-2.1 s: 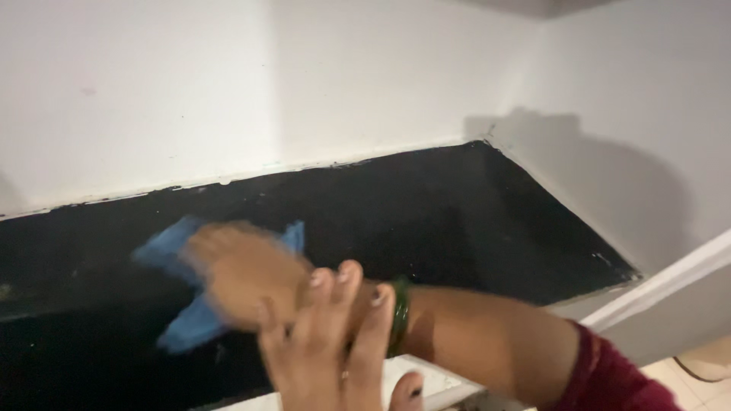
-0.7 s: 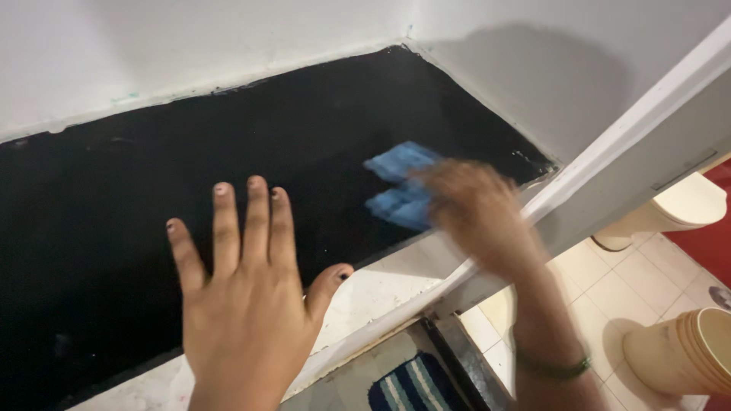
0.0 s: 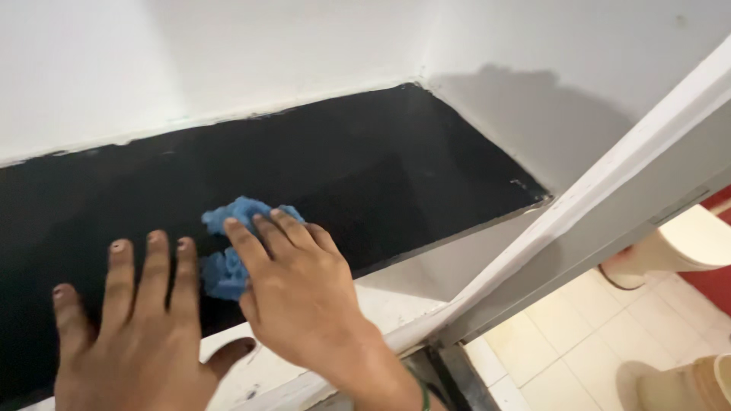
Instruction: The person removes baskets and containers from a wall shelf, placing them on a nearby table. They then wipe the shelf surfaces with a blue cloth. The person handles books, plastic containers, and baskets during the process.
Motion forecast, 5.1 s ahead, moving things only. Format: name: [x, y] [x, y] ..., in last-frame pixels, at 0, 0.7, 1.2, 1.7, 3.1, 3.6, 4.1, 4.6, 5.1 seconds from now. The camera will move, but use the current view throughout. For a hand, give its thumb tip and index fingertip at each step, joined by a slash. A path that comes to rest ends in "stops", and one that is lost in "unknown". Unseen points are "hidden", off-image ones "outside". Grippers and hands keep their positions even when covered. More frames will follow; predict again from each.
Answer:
blue cloth: [242, 244] [61, 249] [171, 205] outside outside [185, 294] outside outside [53, 182]
left hand: [279, 321]/[196, 217] outside outside outside outside outside outside outside outside
right hand: [269, 278]/[256, 220] [89, 281]/[72, 227] [205, 226]/[191, 181] outside outside [183, 349]/[172, 301] outside [1, 364]/outside [10, 231]/[55, 193]

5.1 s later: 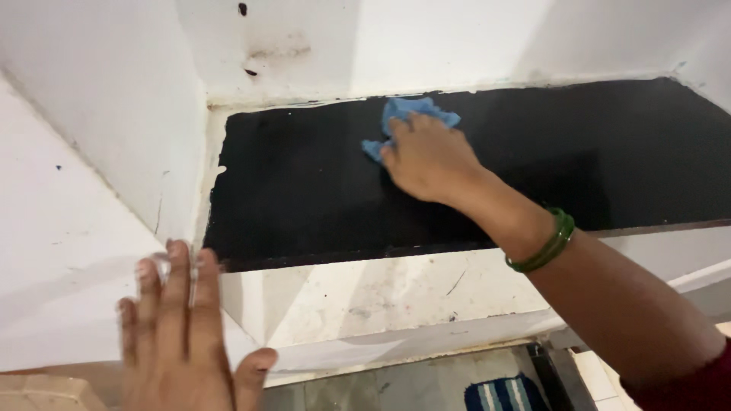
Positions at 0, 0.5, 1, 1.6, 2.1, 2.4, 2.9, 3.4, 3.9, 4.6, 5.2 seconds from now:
blue cloth: [409, 123] [311, 231] outside [542, 177] [554, 185] [710, 160] [490, 118] [682, 141] [729, 155] [662, 171] [631, 199]
left hand: [274, 342]/[202, 258] [387, 313]/[306, 226] [454, 307]/[404, 239] [455, 261]/[399, 210] [586, 260]/[516, 200] [571, 254]/[506, 195] [545, 224]/[484, 157] [551, 210]/[501, 153] [533, 205]/[478, 165] [566, 231]/[506, 182] [458, 253]/[435, 208]
right hand: [382, 156]/[394, 133] [316, 312]/[303, 275] outside [526, 215]/[507, 201] [587, 220]/[561, 190] [686, 171]/[681, 153] [517, 146]/[495, 121] [662, 162]/[672, 153] [715, 168]/[702, 154] [671, 172]/[657, 157] [618, 218]/[615, 185]

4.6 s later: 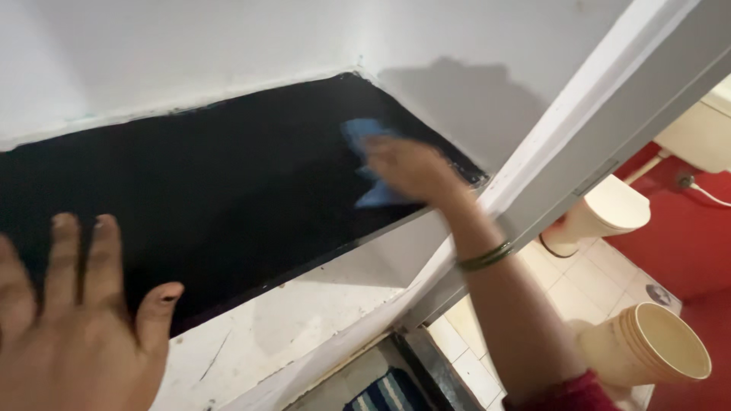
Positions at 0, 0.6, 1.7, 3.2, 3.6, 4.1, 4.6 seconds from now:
blue cloth: [373, 160] [292, 208] [148, 263] [59, 391] outside [165, 307] outside
left hand: [177, 275]/[98, 226] outside outside outside outside outside outside
right hand: [375, 161]/[372, 146] [280, 233]/[279, 194] [162, 296]/[141, 252] outside/[31, 391] outside [169, 339]/[175, 306] outside

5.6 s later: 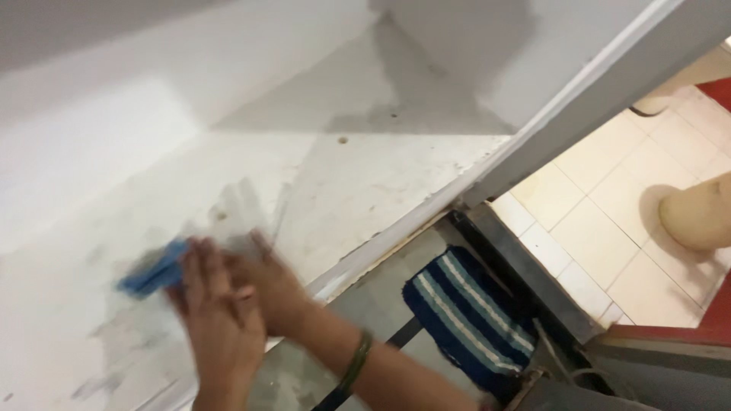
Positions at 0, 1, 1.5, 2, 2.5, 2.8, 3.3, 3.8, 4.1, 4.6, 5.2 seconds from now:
blue cloth: [160, 269] [391, 72] [370, 52] [342, 50] [450, 119] [348, 187] [4, 384] [125, 300] [58, 364] [168, 261] [90, 358]
left hand: [252, 282]/[210, 247] [327, 199]/[283, 170] [323, 197]/[277, 168] [321, 199]/[271, 166] [329, 226]/[294, 192] [267, 324]/[234, 284] outside outside outside outside outside
right hand: [229, 309]/[210, 257] [384, 103]/[379, 83] [351, 83]/[353, 66] [327, 68]/[336, 54] [433, 148]/[447, 120] [336, 229]/[340, 194] outside [139, 355]/[120, 311] [70, 400]/[45, 363] [159, 305]/[158, 257] [148, 387]/[90, 372]

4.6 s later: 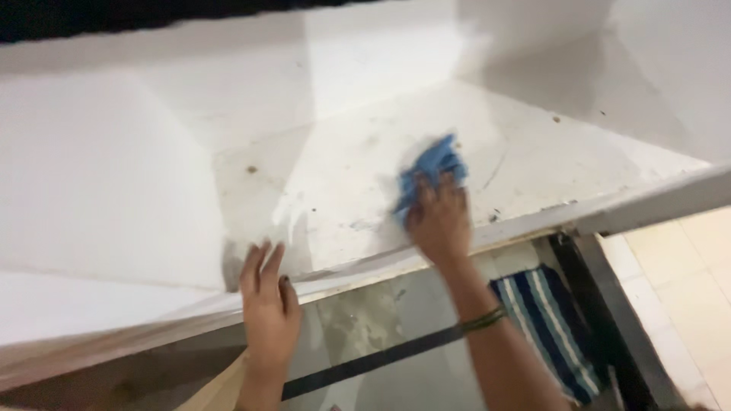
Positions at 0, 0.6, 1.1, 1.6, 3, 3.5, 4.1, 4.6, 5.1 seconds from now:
blue cloth: [429, 175] [358, 221] [528, 207] [522, 209] [487, 232] [582, 294] [658, 259] [457, 86] [233, 48]
left hand: [283, 280]/[278, 248] [367, 286]/[356, 253] [472, 268]/[475, 224] [469, 267]/[473, 230] [444, 275]/[450, 241] [526, 276]/[530, 262] unknown
right hand: [410, 204]/[421, 169] [382, 257]/[356, 230] [525, 240]/[515, 209] [514, 247]/[503, 223] [510, 262]/[500, 238] [648, 337]/[625, 245] outside [505, 120]/[459, 39] [196, 35]/outside

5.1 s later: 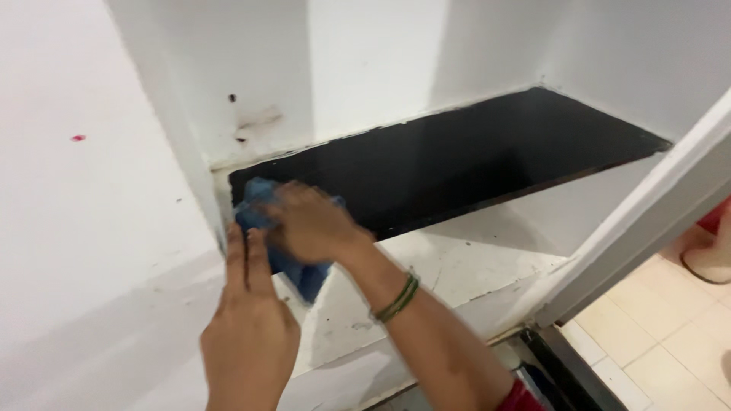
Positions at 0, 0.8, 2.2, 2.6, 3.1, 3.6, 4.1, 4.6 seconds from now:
blue cloth: [286, 234] [529, 178] outside outside outside outside outside outside
left hand: [268, 304]/[255, 241] [351, 315]/[352, 264] outside outside outside outside outside outside
right hand: [274, 233]/[264, 205] [529, 194]/[526, 175] outside outside unknown

